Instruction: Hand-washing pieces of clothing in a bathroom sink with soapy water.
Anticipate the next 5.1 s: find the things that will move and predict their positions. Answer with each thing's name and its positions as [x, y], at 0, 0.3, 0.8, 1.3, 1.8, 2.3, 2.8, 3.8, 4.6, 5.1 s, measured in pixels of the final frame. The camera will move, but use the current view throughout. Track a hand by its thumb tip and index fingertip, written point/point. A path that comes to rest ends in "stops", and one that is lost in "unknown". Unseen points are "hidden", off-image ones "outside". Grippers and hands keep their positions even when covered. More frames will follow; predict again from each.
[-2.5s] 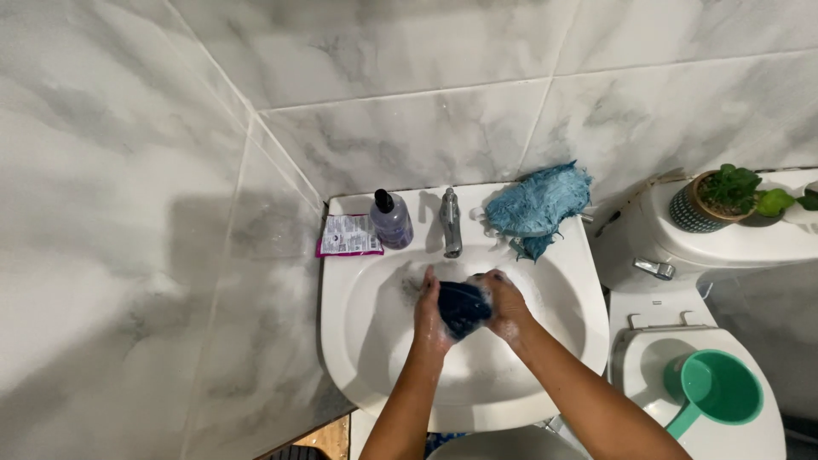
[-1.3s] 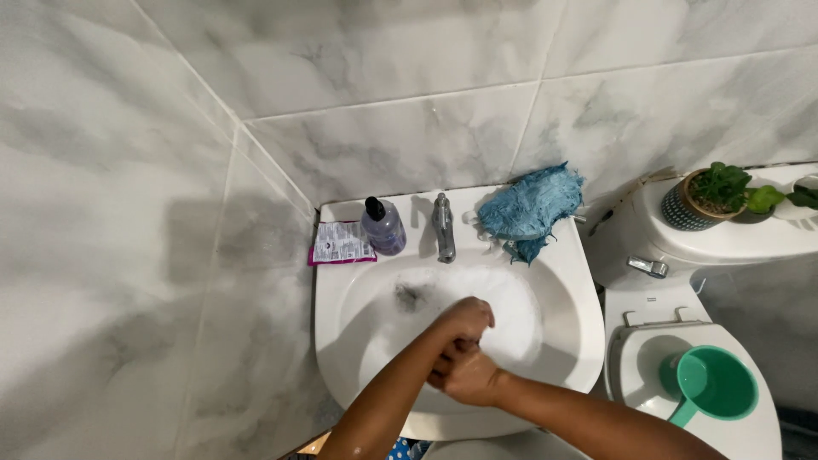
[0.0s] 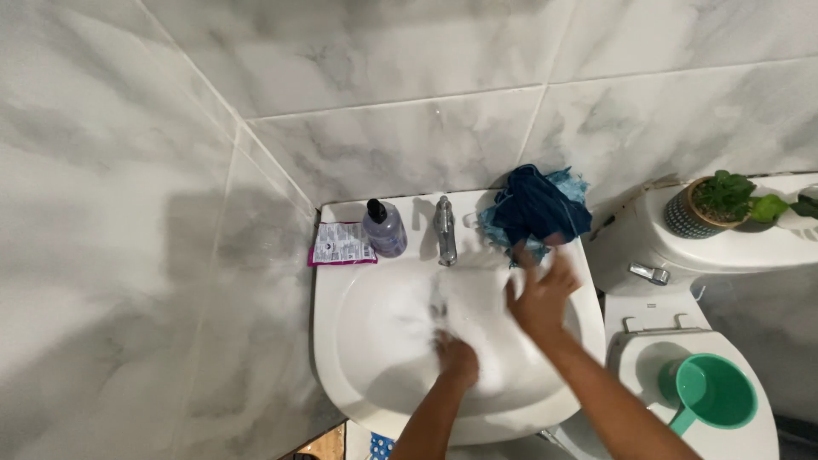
light grey garment: hidden [468, 313] [452, 311] [449, 304] [451, 298] [462, 332] [464, 336] [458, 321] [455, 312] [444, 306]
left hand: [464, 358]/[451, 345] [471, 331]/[464, 318] [438, 279]/[437, 287] [438, 292]/[453, 302] [416, 299]/[414, 297] [424, 337]/[420, 337] [430, 342]/[421, 331] [457, 294]/[449, 293] [474, 308]/[477, 307] [489, 312]/[483, 329]
right hand: [513, 277]/[521, 249] [486, 304]/[491, 297] [456, 282]/[464, 291] [437, 295]/[447, 311] [491, 282]/[502, 277] [500, 349]/[491, 334] [492, 339]/[495, 336] [477, 287]/[477, 309] [429, 330]/[447, 345] [454, 378]/[450, 380]

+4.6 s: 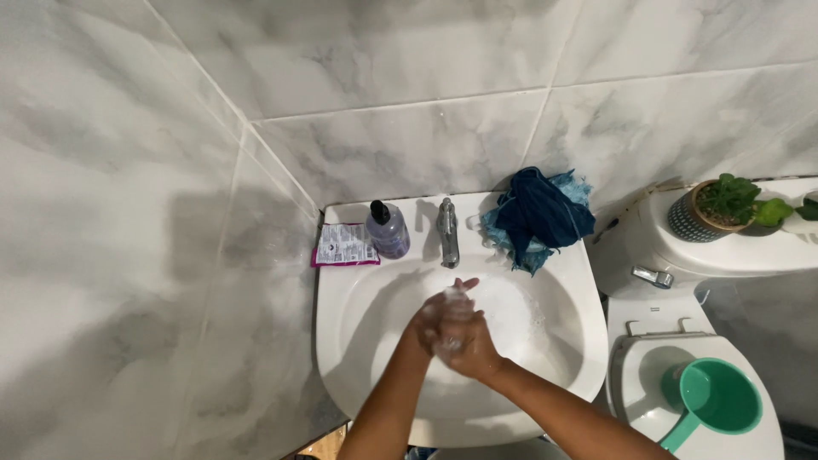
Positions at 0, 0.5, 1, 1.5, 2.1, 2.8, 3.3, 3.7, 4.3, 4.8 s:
light grey garment: [452, 313] [442, 308] [432, 302] [423, 298] [414, 300] [418, 295] [449, 261] [476, 245] [489, 224] [505, 231]
left hand: [472, 310]/[475, 309] [488, 314]/[482, 331] [469, 299]/[473, 298] [380, 270]/[399, 276] [372, 272]/[391, 279] [378, 264]/[396, 274] [446, 242]/[422, 235] [471, 232]/[446, 213] [490, 214]/[465, 198] [488, 222]/[489, 209]
right hand: [426, 331]/[444, 346] [452, 379]/[449, 382] [456, 349]/[452, 342] [456, 342]/[462, 321] [461, 344]/[472, 341] [484, 339]/[493, 336] [480, 343]/[480, 335] [493, 339]/[495, 329] [505, 303]/[501, 291] [512, 255]/[505, 234]

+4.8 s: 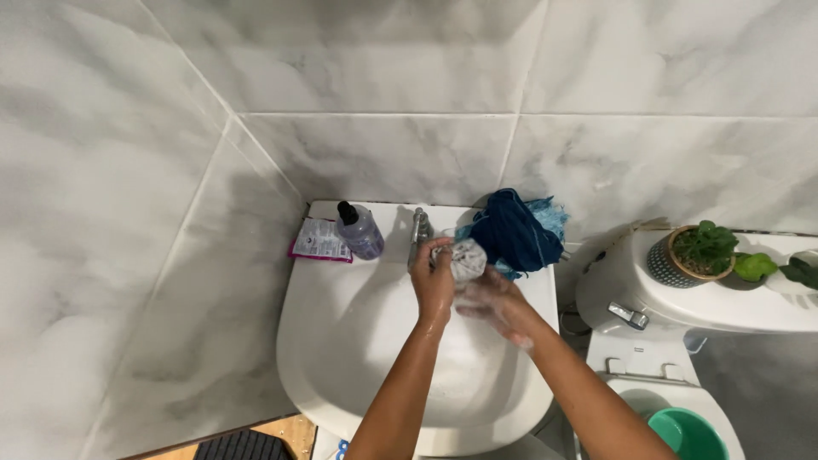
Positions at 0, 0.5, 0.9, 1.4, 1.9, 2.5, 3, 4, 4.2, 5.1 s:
light grey garment: [464, 259] [497, 240] [500, 240] [479, 242] [480, 235] [503, 205] [498, 212] stops
left hand: [448, 249]/[451, 236] [453, 250]/[450, 237] [500, 240]/[483, 218] [463, 237]/[453, 219] [467, 227]/[458, 219] [440, 274]/[439, 268] [399, 245]/[394, 235] [426, 346]/[418, 323] [434, 347]/[422, 342] [413, 242]/[412, 252]
right hand: [466, 284]/[470, 263] [502, 224]/[519, 213] [497, 222]/[511, 209] [483, 240]/[490, 222] [491, 208]/[508, 209] [490, 278]/[493, 207] [490, 279]/[493, 213] [487, 280]/[489, 213] stops

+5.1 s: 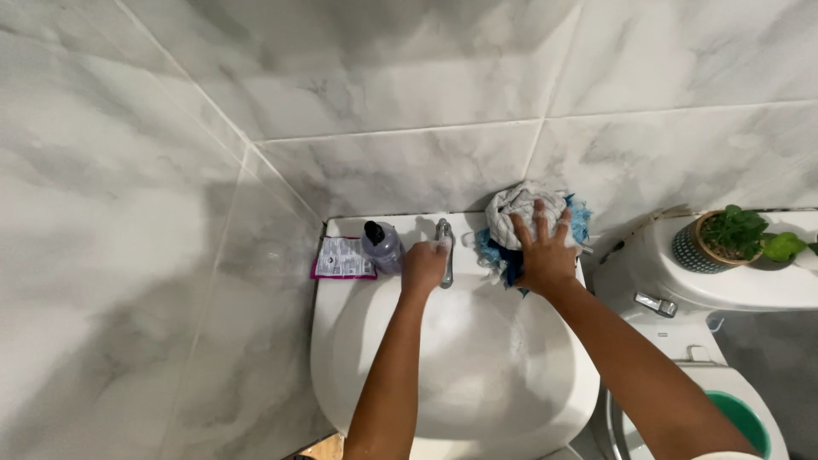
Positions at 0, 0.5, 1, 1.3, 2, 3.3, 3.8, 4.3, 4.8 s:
dark navy garment: [510, 264] [510, 264] [510, 264] [510, 264] [423, 306] hidden hidden hidden hidden
light blue garment: [576, 221] [576, 221] [576, 221] [576, 221] [433, 335] [411, 341] [415, 345] [427, 352] [418, 348]
light grey garment: [524, 215] [523, 219] [524, 218] [522, 224] [458, 309] [477, 294] [477, 294] [477, 294] [481, 313]
chrome faucet lever: [444, 234] [445, 237] [459, 232] stops
left hand: [442, 249]/[440, 259] [455, 254]/[451, 260] [477, 249]/[475, 254] [464, 302]/[469, 307] [401, 302]/[401, 310] [465, 360]/[450, 331] [448, 321]/[447, 329] [432, 311]/[421, 293] [454, 362]/[445, 345]
right hand: [514, 283]/[515, 213] [515, 289]/[515, 217] [524, 280]/[517, 216] [526, 276]/[519, 231] [464, 330]/[471, 301] [427, 299]/[422, 305] [439, 292]/[444, 294] [448, 302]/[445, 297] [461, 320]/[465, 295]

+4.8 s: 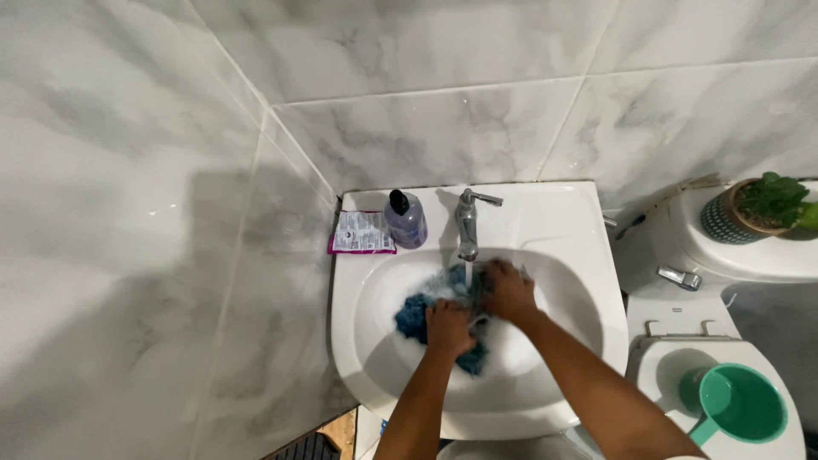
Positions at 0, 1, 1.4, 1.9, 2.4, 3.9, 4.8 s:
dark navy garment: hidden [491, 309] [515, 320] [508, 335] [503, 348] hidden hidden
light blue garment: [441, 322] [462, 328] [487, 326] [461, 297] [454, 284] [479, 324] [488, 289]
light grey garment: [507, 287] [510, 318] [515, 345] [551, 305] [545, 306] [535, 341] hidden
left hand: [476, 335]/[466, 318] [487, 329]/[478, 306] [467, 305]/[463, 299] [493, 338]/[458, 294] [452, 334]/[450, 337] [432, 280]/[431, 274] [488, 296]/[479, 264]
right hand: [483, 294]/[486, 268] [515, 323]/[519, 306] [555, 329]/[549, 309] [490, 328]/[488, 280] [480, 335]/[507, 309] [546, 342]/[538, 330] [498, 342]/[504, 301]

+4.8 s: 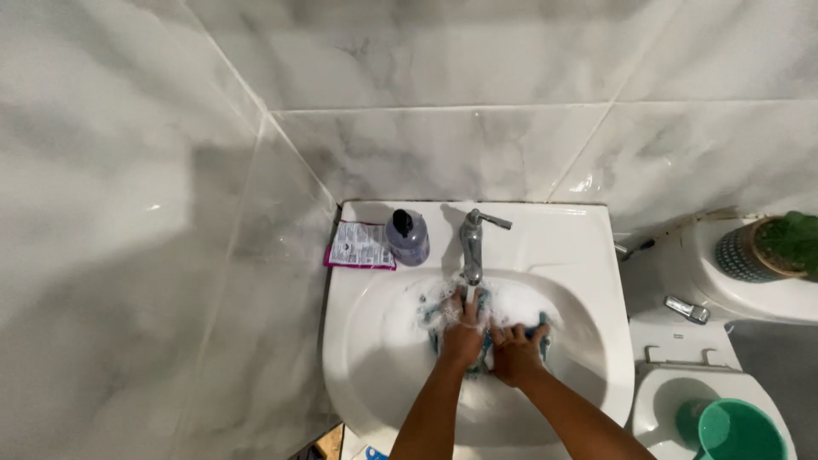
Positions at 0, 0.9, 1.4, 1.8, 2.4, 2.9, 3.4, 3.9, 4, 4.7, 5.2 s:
dark navy garment: hidden hidden hidden hidden hidden hidden hidden [467, 361] [483, 353] hidden hidden
light blue garment: [486, 332] [494, 352] [494, 352] [494, 352] [494, 352] [494, 352] [479, 326] [480, 313] [469, 312] [445, 331] [458, 305]
light grey garment: hidden hidden hidden [501, 346] [501, 346] [501, 346] [480, 339] [460, 333] [460, 329] [460, 301] [469, 313]
metal drain stopper: hidden hidden [474, 310] [456, 287] [463, 307] hidden hidden hidden hidden hidden hidden
left hand: [481, 322]/[474, 289] [473, 303]/[459, 289] [476, 312]/[476, 310] [466, 295]/[467, 278] [474, 294]/[467, 285] [469, 284]/[459, 279] [505, 362]/[487, 305] [441, 315]/[440, 311] [437, 316]/[436, 321] [442, 306]/[422, 332] [461, 328]/[445, 324]
right hand: [490, 370]/[497, 327] [474, 289]/[467, 297] [449, 271]/[454, 287] [475, 286]/[471, 287] [483, 291]/[478, 284] [512, 248]/[513, 232] [500, 301]/[498, 275] [515, 324]/[527, 309] [503, 328]/[527, 308] [476, 352]/[483, 337] [495, 361]/[510, 354]

